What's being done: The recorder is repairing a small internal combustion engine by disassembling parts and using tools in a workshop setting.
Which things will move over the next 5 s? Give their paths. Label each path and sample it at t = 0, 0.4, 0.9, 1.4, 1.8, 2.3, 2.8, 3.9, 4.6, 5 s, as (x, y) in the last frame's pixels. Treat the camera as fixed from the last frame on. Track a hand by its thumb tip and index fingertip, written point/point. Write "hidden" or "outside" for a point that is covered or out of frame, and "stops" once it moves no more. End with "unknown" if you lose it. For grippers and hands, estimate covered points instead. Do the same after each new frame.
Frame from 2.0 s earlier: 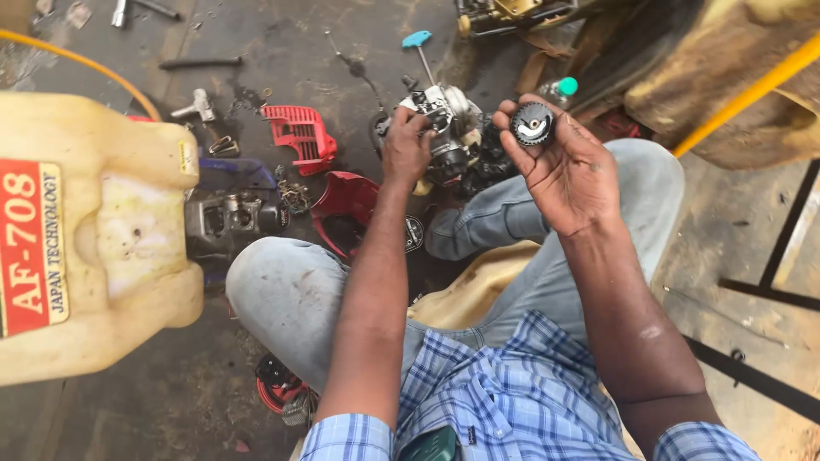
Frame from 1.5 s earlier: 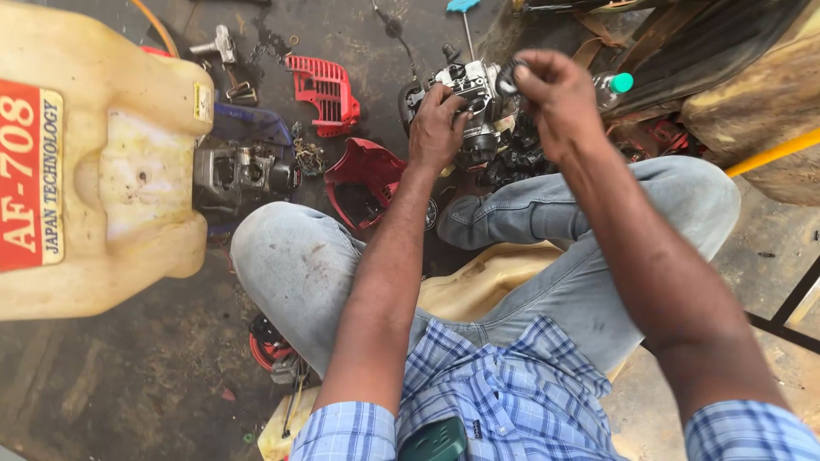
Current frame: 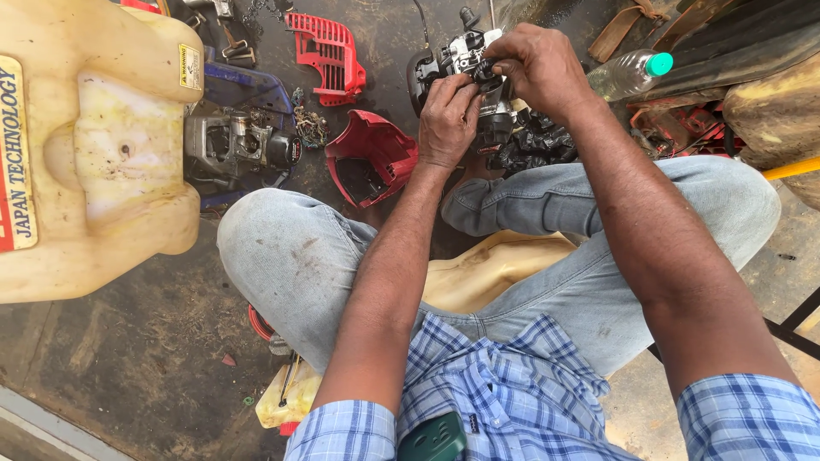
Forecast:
left hand: (480, 98)/(476, 85) (481, 99)/(476, 89) (479, 98)/(474, 90) (479, 97)/(466, 88) (480, 96)/(465, 87) (476, 98)/(467, 78) (471, 97)/(468, 77) (477, 99)/(478, 74) (480, 103)/(494, 73) (480, 77)/(484, 64)
right hand: (495, 65)/(488, 55) (493, 69)/(490, 61) (495, 92)/(496, 65) (494, 87)/(492, 69) (493, 88)/(490, 63) (488, 92)/(495, 66) (486, 94)/(490, 71) (493, 92)/(506, 81) (494, 95)/(504, 93) (497, 90)/(505, 78)

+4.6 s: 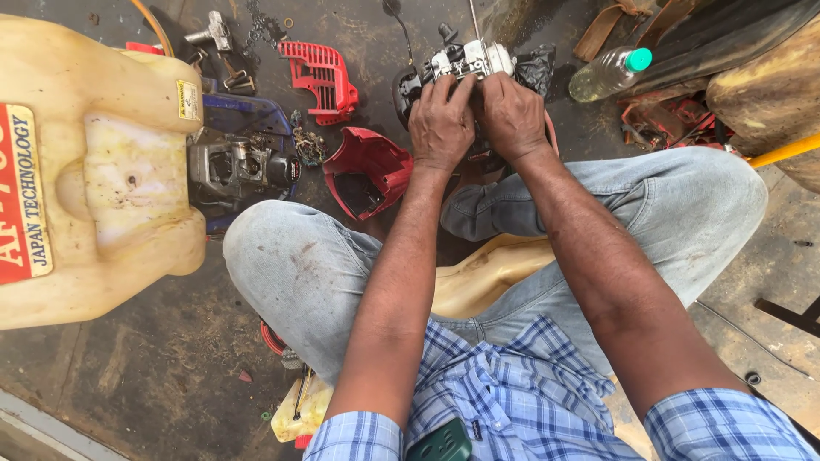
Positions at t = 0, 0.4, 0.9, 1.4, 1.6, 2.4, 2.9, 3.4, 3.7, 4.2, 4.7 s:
left hand: (462, 104)/(472, 75) (459, 79)/(462, 67) (465, 75)/(467, 71) (459, 84)/(459, 74) (463, 85)/(461, 77) (460, 83)/(470, 70) (450, 79)/(466, 65) (451, 85)/(453, 74) (453, 82)/(455, 71) (459, 94)/(457, 70) (458, 95)/(456, 77)
right hand: (475, 96)/(485, 93) (477, 90)/(483, 78) (480, 95)/(484, 86) (479, 96)/(481, 87) (479, 93)/(483, 85) (477, 90)/(488, 85) (482, 84)/(487, 68) (479, 84)/(480, 67) (478, 84)/(482, 71) (477, 85)/(476, 69) (474, 90)/(476, 73)

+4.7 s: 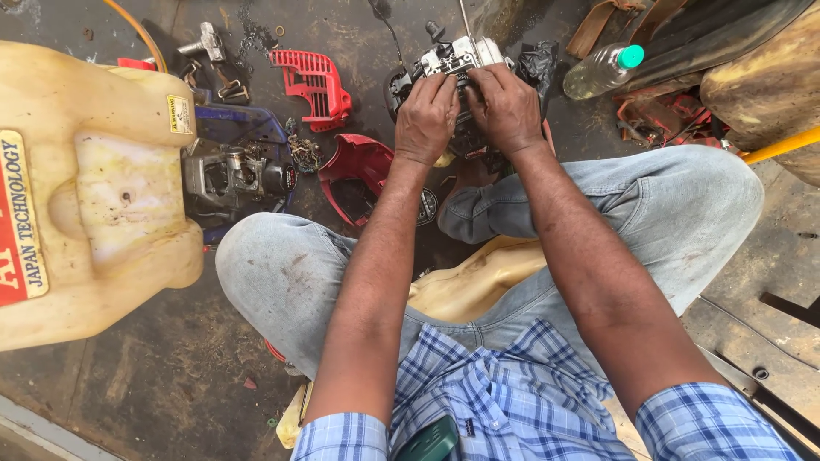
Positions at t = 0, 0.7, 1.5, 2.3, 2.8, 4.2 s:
left hand: (456, 94)/(453, 76) (458, 93)/(454, 74) (458, 96)/(458, 74) (452, 98)/(450, 84) (455, 101)/(452, 96) (453, 98)/(449, 96)
right hand: (472, 89)/(474, 72) (477, 96)/(481, 82) (474, 87)/(471, 67) (470, 87)/(471, 75) (477, 91)/(476, 83) (476, 94)/(478, 88)

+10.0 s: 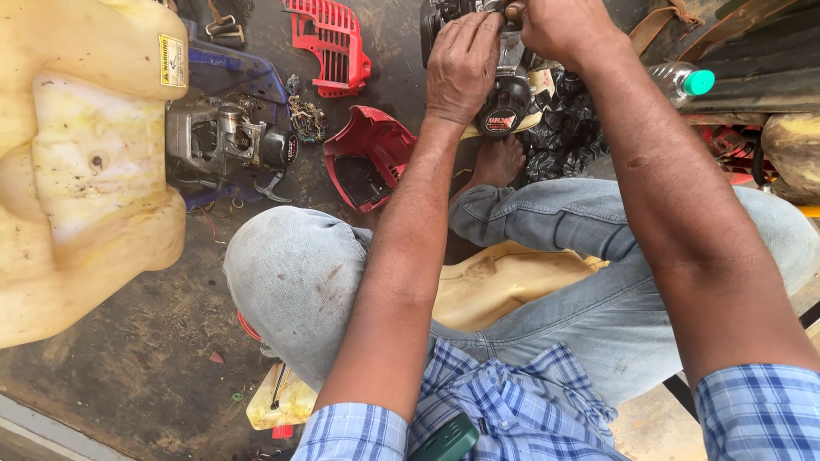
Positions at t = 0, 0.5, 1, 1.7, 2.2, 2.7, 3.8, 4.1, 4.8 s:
left hand: (494, 33)/(494, 12) (497, 34)/(497, 13) (496, 32)/(494, 13) (497, 27)/(495, 9) (499, 26)/(494, 6) (499, 24)/outside (499, 30)/outside (496, 25)/outside (500, 28)/(498, 6)
right hand: (522, 13)/(527, 10) (523, 22)/(513, 5) (513, 5)/outside (518, 6)/outside (520, 3)/outside (519, 22)/outside (528, 23)/(528, 4) (538, 15)/outside (526, 13)/outside

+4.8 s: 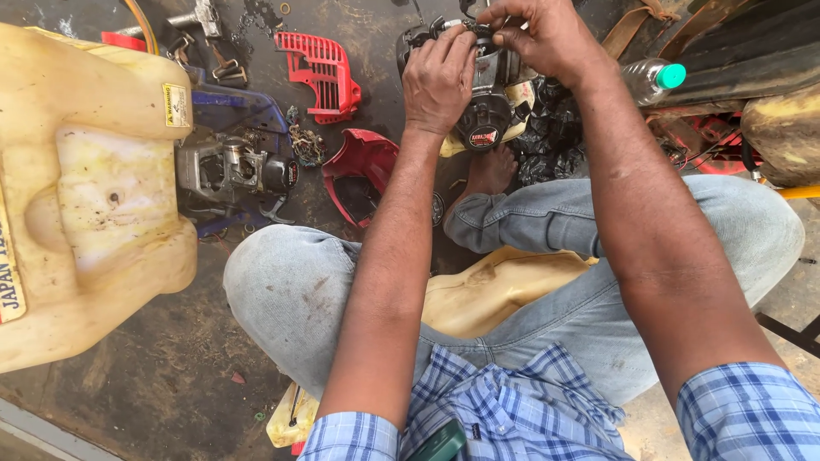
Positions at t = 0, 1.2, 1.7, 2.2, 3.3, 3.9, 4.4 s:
left hand: (474, 51)/(469, 32) (463, 58)/(456, 39) (467, 57)/(461, 39) (470, 56)/(465, 48) (473, 63)/(466, 48) (471, 67)/(470, 47) (464, 71)/(469, 48)
right hand: (497, 35)/(484, 14) (494, 52)/(482, 30) (494, 50)/(486, 30) (485, 42)/(477, 27) (493, 53)/(489, 32) (490, 49)/(474, 31) (491, 50)/(480, 31)

